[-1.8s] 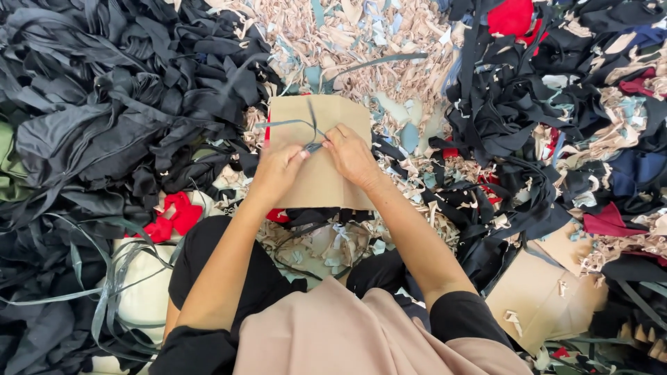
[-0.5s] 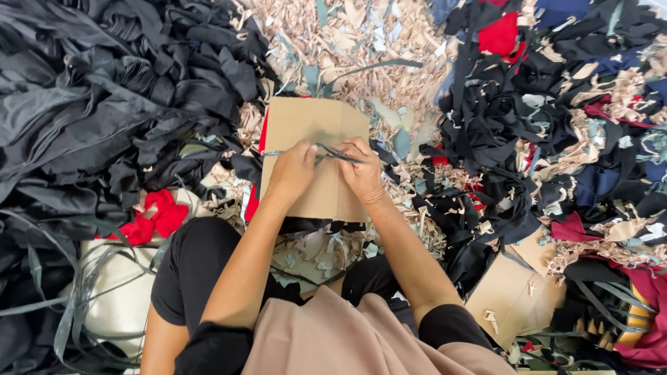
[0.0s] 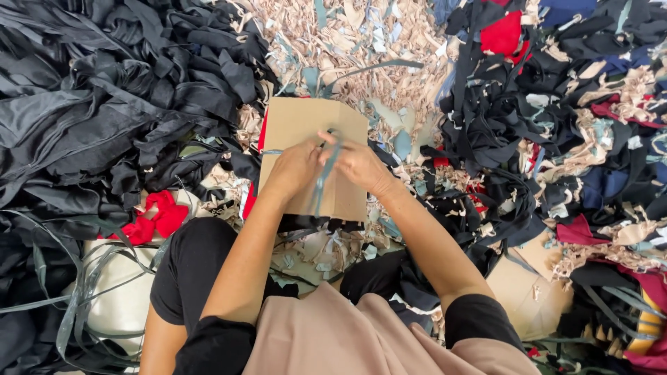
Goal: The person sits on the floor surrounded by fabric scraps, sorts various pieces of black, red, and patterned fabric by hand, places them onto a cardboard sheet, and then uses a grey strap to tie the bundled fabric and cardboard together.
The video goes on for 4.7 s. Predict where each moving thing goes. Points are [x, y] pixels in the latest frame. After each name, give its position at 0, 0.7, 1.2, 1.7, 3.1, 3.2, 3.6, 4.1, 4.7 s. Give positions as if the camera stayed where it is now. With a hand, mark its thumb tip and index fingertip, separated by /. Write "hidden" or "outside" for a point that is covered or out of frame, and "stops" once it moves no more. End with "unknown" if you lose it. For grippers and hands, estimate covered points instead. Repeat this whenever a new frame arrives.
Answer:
short grey strap: [325, 154] [318, 158] [315, 157] [324, 158] [309, 170] [310, 165] [313, 171] [326, 169] [324, 178]
left hand: [318, 151]/[318, 159] [318, 163]/[317, 154] [315, 161]/[311, 152] [312, 161]/[309, 162] [304, 164]/[300, 164] [298, 164]/[295, 163] [307, 167]/[309, 169] [308, 167]/[305, 170] [307, 183]/[301, 164]
right hand: [325, 156]/[322, 162] [329, 155]/[328, 157] [315, 152]/[316, 153] [335, 153]/[334, 145] [309, 161]/[305, 156] [319, 156]/[315, 154] [315, 169]/[312, 165] [333, 160]/[334, 158] [377, 208]/[375, 205]

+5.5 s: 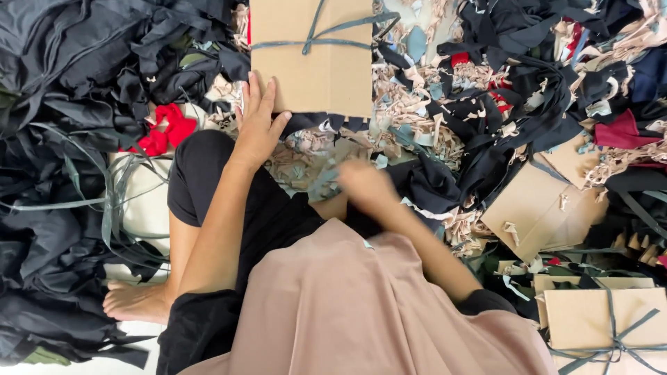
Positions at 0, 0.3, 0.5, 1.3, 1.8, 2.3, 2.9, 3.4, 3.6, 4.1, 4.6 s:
cardboard-covered fabric bundle: [311, 54] [311, 54] [311, 54] [296, 58] [281, 103] [288, 97] stops
long grey strap: [339, 179] [406, 205] [329, 242] outside [287, 27] [281, 75] [294, 38] [294, 12] [308, 15] [302, 16] [315, 40]
left hand: [287, 112]/[272, 79] [308, 162]/[289, 109] [321, 178]/[314, 127] [267, 107]/[282, 114] [228, 101]/[235, 111] [248, 94]/[260, 102] [257, 80]/[270, 87] [267, 80]/[278, 85] [269, 80]/[281, 87] [292, 79]/[283, 62] [292, 92]/[297, 101]
right hand: [352, 181]/[349, 180] [423, 216]/[414, 228] [329, 259]/[327, 259] [271, 11]/outside [286, 56]/[301, 24] [246, 124]/[250, 87] [371, 5]/[367, 19] [325, 50]/[333, 54] [336, 37]/[337, 34] [270, 71]/[271, 75] [268, 90]/[271, 92]

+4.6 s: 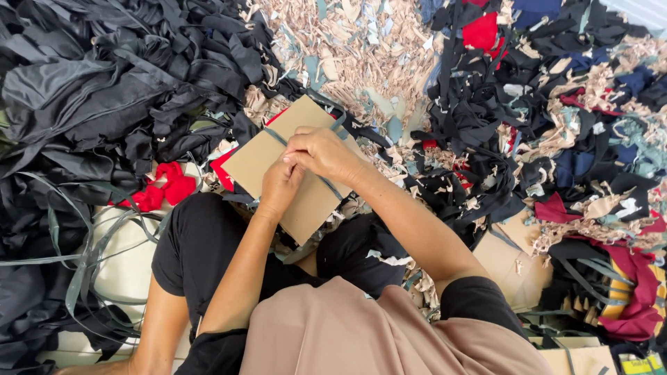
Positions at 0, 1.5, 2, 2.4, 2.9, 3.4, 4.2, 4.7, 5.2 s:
long grey strap: [331, 123] [329, 102] [317, 117] [316, 121] [321, 109] [326, 134] [308, 134] [311, 140] [308, 142]
left hand: [303, 161]/[305, 168] [297, 157]/[289, 139] [305, 148]/[303, 125] [295, 154]/[297, 153] [307, 115]/[315, 107] [324, 129]/[331, 126] [317, 141]/[319, 134] [310, 140]/[315, 140] [309, 146]/[316, 142]
right hand: [286, 159]/[289, 160] [415, 18]/[414, 16] [289, 159]/[284, 155] [281, 158]/[285, 155] [350, 139]/[348, 146] [352, 133]/[342, 116] [319, 145]/[320, 143] [352, 151]/[359, 146] [321, 148]/[333, 158]

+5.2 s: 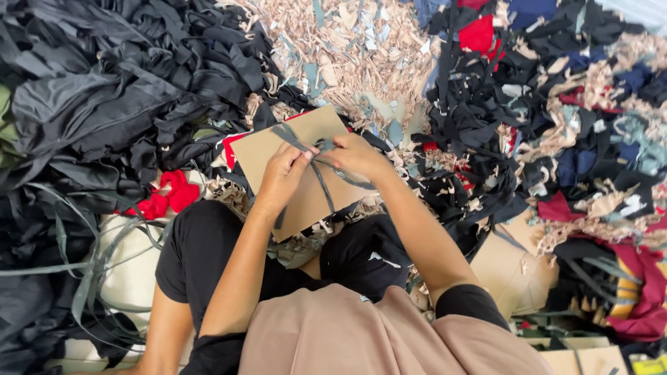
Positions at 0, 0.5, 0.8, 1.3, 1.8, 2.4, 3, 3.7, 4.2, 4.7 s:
cardboard-covered fabric bundle: [302, 171] [302, 171] [302, 171] [305, 168] [298, 174] [302, 165] [300, 159] [295, 167] [290, 161] [291, 161]
long grey strap: [308, 149] [326, 147] [318, 157] [320, 151] [315, 166] [321, 143] [317, 144] [307, 156] [292, 145] [303, 150]
left hand: [310, 153]/[317, 150] [304, 158]/[312, 162] [291, 157]/[299, 163] [295, 167]/[295, 173] [286, 170]/[290, 180] [304, 152]/[302, 161] [289, 170]/[286, 178] [269, 147]/[271, 145] [262, 143]/[274, 148] [276, 161]/[285, 170]
right hand: [322, 155]/[333, 165] [342, 116]/[345, 124] [324, 129]/[329, 130] [339, 118]/[348, 129] [326, 144]/[344, 128] [325, 129]/[330, 135] [326, 119]/[334, 126] [344, 150]/[338, 145] [293, 146]/[294, 140] [306, 132]/[308, 133]

